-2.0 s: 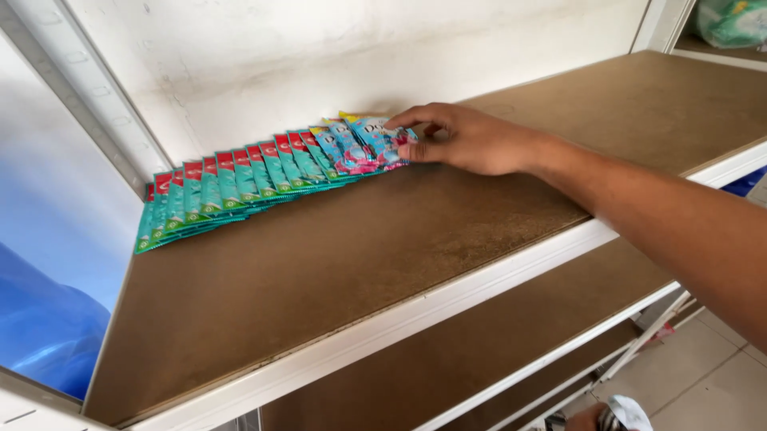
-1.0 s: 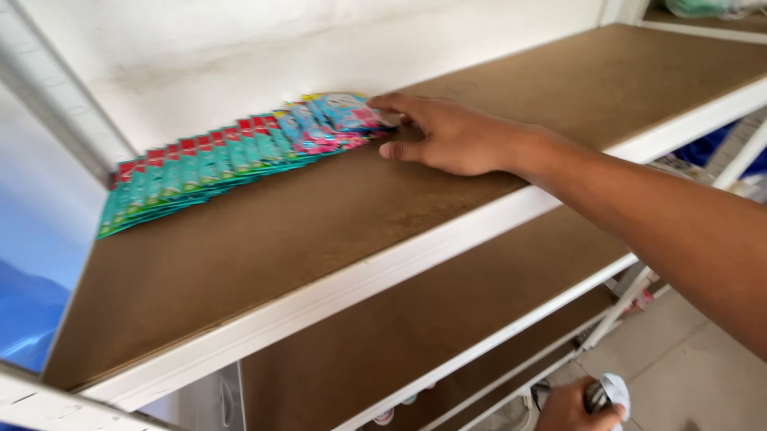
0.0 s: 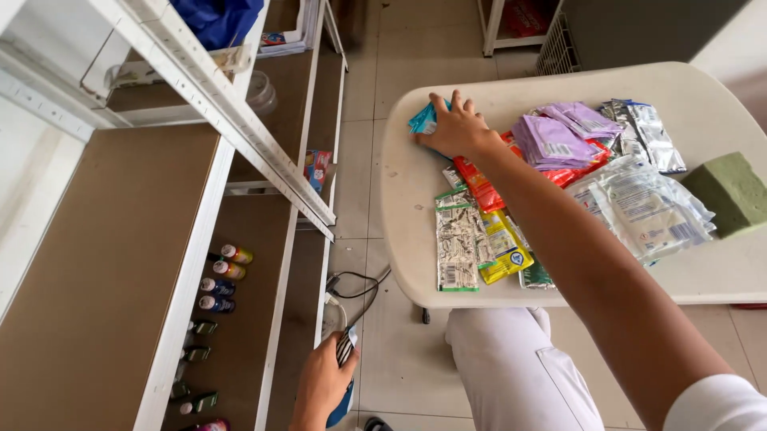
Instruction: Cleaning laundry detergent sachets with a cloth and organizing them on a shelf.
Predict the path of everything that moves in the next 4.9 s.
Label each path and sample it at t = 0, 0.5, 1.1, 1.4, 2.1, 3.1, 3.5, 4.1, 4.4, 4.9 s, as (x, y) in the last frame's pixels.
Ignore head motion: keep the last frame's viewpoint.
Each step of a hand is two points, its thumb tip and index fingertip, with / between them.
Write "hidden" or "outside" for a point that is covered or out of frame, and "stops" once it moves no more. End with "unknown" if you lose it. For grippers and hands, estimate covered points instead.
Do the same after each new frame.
striped cleaning cloth: (344, 365) (344, 364) (370, 378) (375, 378) (406, 332) (398, 350) (398, 363) (410, 360) (413, 363) (390, 333)
blue Downy sachet: hidden hidden hidden hidden (446, 339) (428, 355) (439, 374) (444, 382) (449, 382) (430, 372)
stack of blue sachets: (431, 117) (430, 146) (616, 264) stops
left hand: (355, 355)/(348, 347) (358, 350)/(349, 339) (384, 367)/(375, 354) (390, 368)/(382, 354) (407, 321)/(404, 297) (393, 318)/(397, 325) (416, 353)/(405, 334) (430, 348)/(417, 341) (431, 347)/(421, 342) (384, 308)/(384, 318)
right hand: (412, 140)/(434, 97) (409, 180)/(400, 141) (514, 276)/(525, 222) (553, 277)/(547, 230) (433, 340)/(431, 327) (420, 335)/(427, 352) (430, 354)/(441, 368) (427, 355)/(434, 365) (432, 353)/(436, 363) (424, 356)/(428, 366)

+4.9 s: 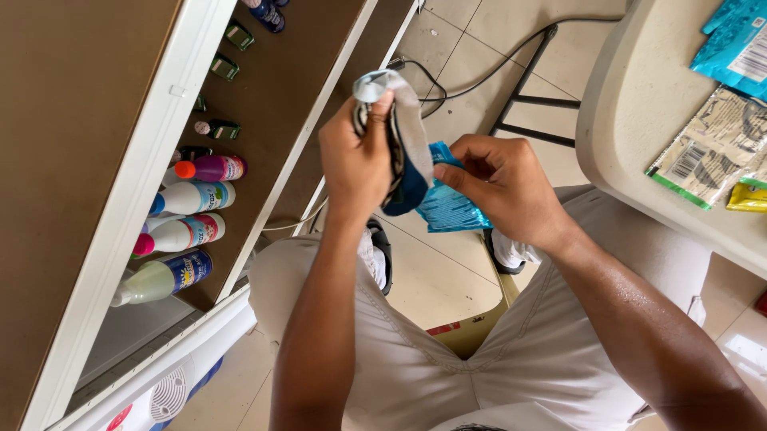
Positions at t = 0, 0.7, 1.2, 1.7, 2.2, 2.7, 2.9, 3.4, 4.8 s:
striped cleaning cloth: (395, 138) (398, 137) (340, 115) (447, 137) (441, 131) (440, 126) (424, 128) (443, 138) (445, 144)
blue Downy sachet: (449, 192) (454, 169) (452, 145) (490, 121) (502, 122) (514, 133) (506, 141) (505, 116) (491, 125)
left hand: (389, 95)/(387, 118) (396, 98)/(396, 110) (327, 84)/(338, 91) (475, 163)/(471, 85) (465, 160)/(479, 86) (462, 155)/(480, 90) (460, 161)/(473, 88) (480, 188)/(512, 123) (484, 197)/(512, 149)
right hand: (442, 170)/(447, 184) (448, 201)/(429, 132) (465, 173)/(441, 120) (472, 171)/(467, 71) (491, 165)/(465, 98) (498, 174)/(477, 129) (500, 177)/(473, 121) (512, 172)/(495, 147) (586, 96)/(442, 99)

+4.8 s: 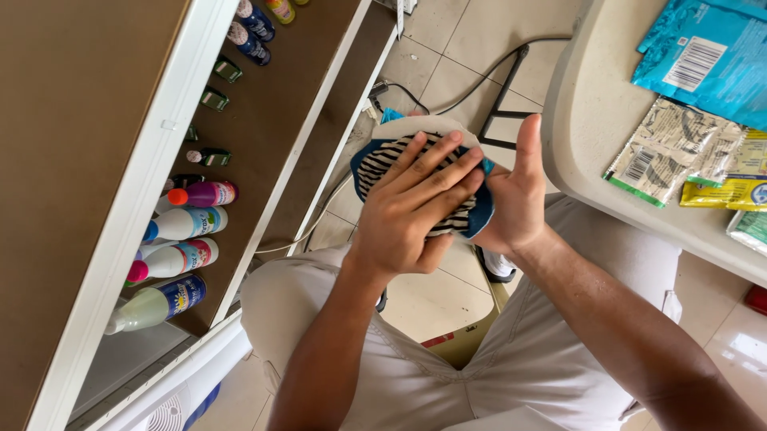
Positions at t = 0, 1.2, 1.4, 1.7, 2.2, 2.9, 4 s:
striped cleaning cloth: (419, 170) (412, 169) (422, 178) (424, 183) (419, 175) (398, 186) (410, 170)
blue Downy sachet: (461, 150) (463, 138) (460, 131) (463, 131) (461, 136) (451, 129) (438, 136)
left hand: (458, 217)/(482, 171) (454, 215)/(478, 184) (458, 221)/(481, 200) (455, 232)/(482, 198) (456, 230)/(480, 181) (350, 153)/(378, 143) (401, 148)/(396, 137)
right hand: (543, 121)/(416, 128) (571, 115)/(445, 92) (577, 113)/(450, 89) (572, 113)/(453, 87) (530, 146)/(455, 124) (480, 160)/(468, 91) (439, 152)/(439, 139)

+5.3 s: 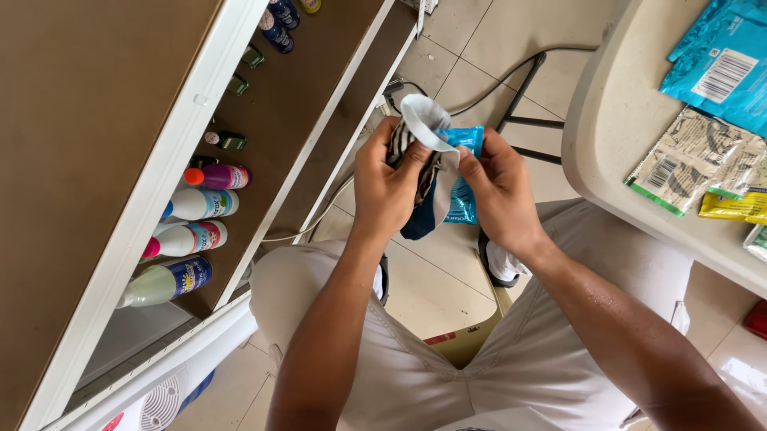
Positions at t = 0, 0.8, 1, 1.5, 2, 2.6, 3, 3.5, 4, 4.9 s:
striped cleaning cloth: (424, 162) (377, 150) (399, 150) (416, 179) (390, 151) (346, 107) (416, 128) (401, 128) (428, 137) (408, 109)
blue Downy sachet: (460, 174) (444, 181) (455, 184) (460, 203) (438, 165) (451, 127) (464, 147) (454, 157) (476, 168) (454, 172)
left hand: (432, 135)/(426, 131) (360, 115)/(371, 125) (420, 149)/(411, 137) (453, 167)/(429, 162) (383, 107)/(379, 135) (329, 129)/(321, 94) (437, 163)/(417, 120) (441, 158)/(414, 125) (439, 162)/(433, 146) (424, 153)/(421, 139)
right hand: (460, 149)/(454, 162) (456, 149)/(451, 168) (456, 151)/(456, 169) (451, 167)/(451, 184) (474, 198)/(426, 126) (522, 162)/(461, 98) (480, 195)/(468, 108) (432, 221)/(440, 110) (471, 186)/(436, 140) (476, 172)/(440, 160)

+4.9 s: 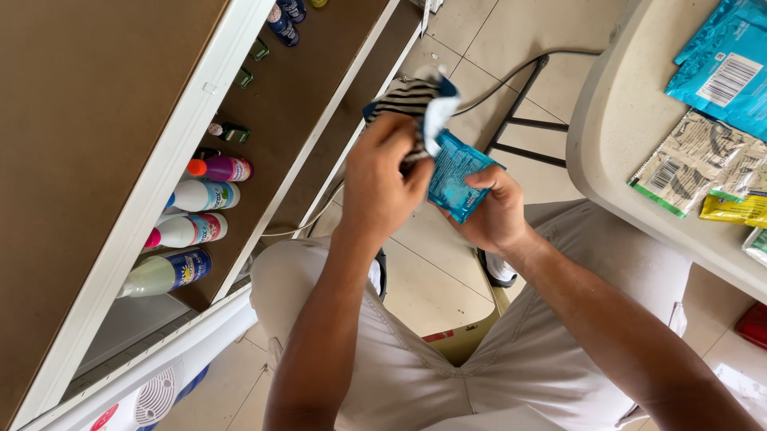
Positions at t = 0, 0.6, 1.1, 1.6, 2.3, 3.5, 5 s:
striped cleaning cloth: (416, 111) (447, 150) (443, 137) (467, 166) (464, 171) (481, 171) (406, 110)
blue Downy sachet: (459, 175) (479, 178) (475, 174) (437, 130) (440, 128) (449, 125) (462, 174)
left hand: (431, 155)/(427, 141) (454, 179)/(453, 157) (461, 177)/(456, 157) (473, 195)/(472, 170) (478, 199)/(472, 180) (491, 200)/(489, 183) (428, 141)/(428, 122)
right hand: (481, 175)/(445, 163) (552, 114)/(459, 143) (519, 125)/(454, 144) (514, 131)/(451, 137) (513, 133)/(449, 119) (519, 128)/(458, 106) (506, 178)/(463, 169)

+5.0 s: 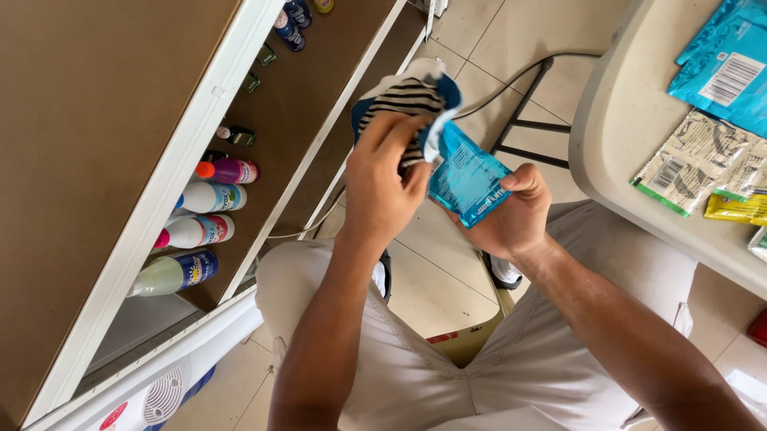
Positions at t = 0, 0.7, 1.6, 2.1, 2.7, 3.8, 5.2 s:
striped cleaning cloth: (409, 111) (477, 168) (391, 117) (423, 120) (471, 186) (431, 157) (471, 169)
blue Downy sachet: (464, 175) (464, 128) (462, 158) (412, 92) (471, 138) (460, 183) (475, 160)
left hand: (431, 142)/(430, 122) (481, 215)/(495, 184) (389, 122)/(394, 120) (433, 163)/(436, 137) (498, 193)/(487, 167) (453, 142)/(435, 137) (478, 205)/(495, 181)
right hand: (509, 179)/(465, 169) (562, 125)/(470, 91) (501, 161)/(460, 144) (494, 127)/(453, 130) (535, 129)/(467, 98) (502, 158)/(452, 118) (543, 127)/(462, 94)

